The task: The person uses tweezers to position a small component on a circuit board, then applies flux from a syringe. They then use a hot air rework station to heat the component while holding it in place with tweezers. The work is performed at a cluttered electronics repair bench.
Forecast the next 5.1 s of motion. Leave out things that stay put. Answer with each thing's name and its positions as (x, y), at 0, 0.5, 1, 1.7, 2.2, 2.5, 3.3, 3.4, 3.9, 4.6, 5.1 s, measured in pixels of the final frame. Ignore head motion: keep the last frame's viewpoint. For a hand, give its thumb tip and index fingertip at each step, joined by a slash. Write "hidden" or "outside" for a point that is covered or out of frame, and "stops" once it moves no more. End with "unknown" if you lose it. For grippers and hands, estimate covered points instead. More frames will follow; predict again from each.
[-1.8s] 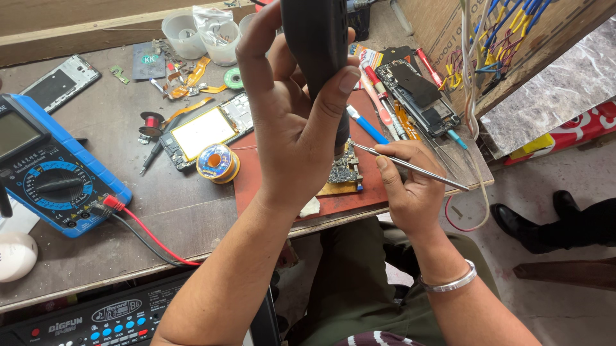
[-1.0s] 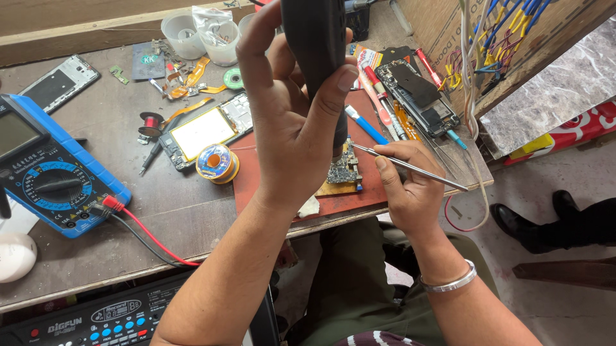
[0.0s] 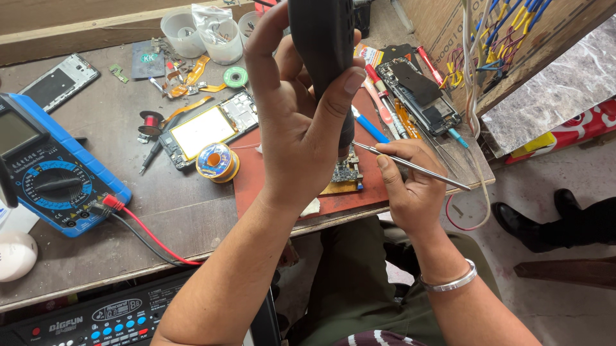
black hot air gun handpiece: (327, 60) (324, 58) (322, 57) (320, 55) (321, 57) (322, 57) (323, 57) (324, 58) (318, 56) (323, 58) (315, 54)
left hand: (356, 78)/(292, 24) (353, 75)/(288, 22) (352, 74)/(286, 20) (350, 74)/(285, 20) (351, 76)/(286, 22) (352, 74)/(286, 21) (351, 74)/(288, 21) (354, 75)/(288, 23) (350, 76)/(281, 21) (354, 78)/(285, 23) (345, 72)/(277, 20)

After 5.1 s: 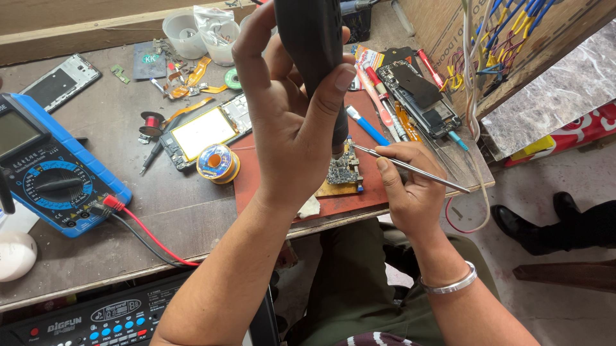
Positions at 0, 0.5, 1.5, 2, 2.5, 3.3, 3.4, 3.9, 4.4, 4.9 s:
black hot air gun handpiece: (317, 57) (323, 59) (321, 58) (319, 57) (328, 62) (317, 57) (317, 57) (317, 57) (314, 55) (319, 56)

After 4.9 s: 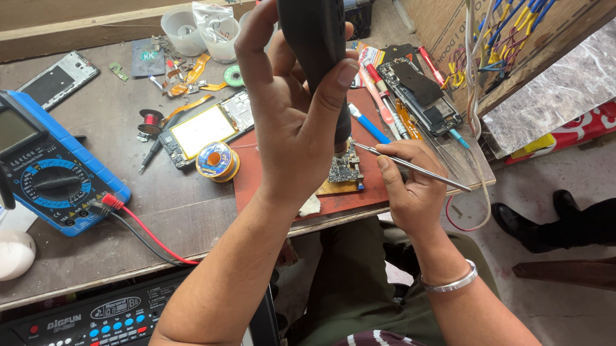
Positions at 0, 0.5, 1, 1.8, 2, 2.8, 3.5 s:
black hot air gun handpiece: (320, 53) (318, 53) (321, 54) (325, 56) (321, 54) (310, 57) (5, 223)
left hand: (349, 70)/(278, 18) (349, 70)/(281, 18) (352, 73)/(281, 18) (353, 73)/(285, 19) (353, 72)/(284, 18) (339, 85)/(264, 26) unknown

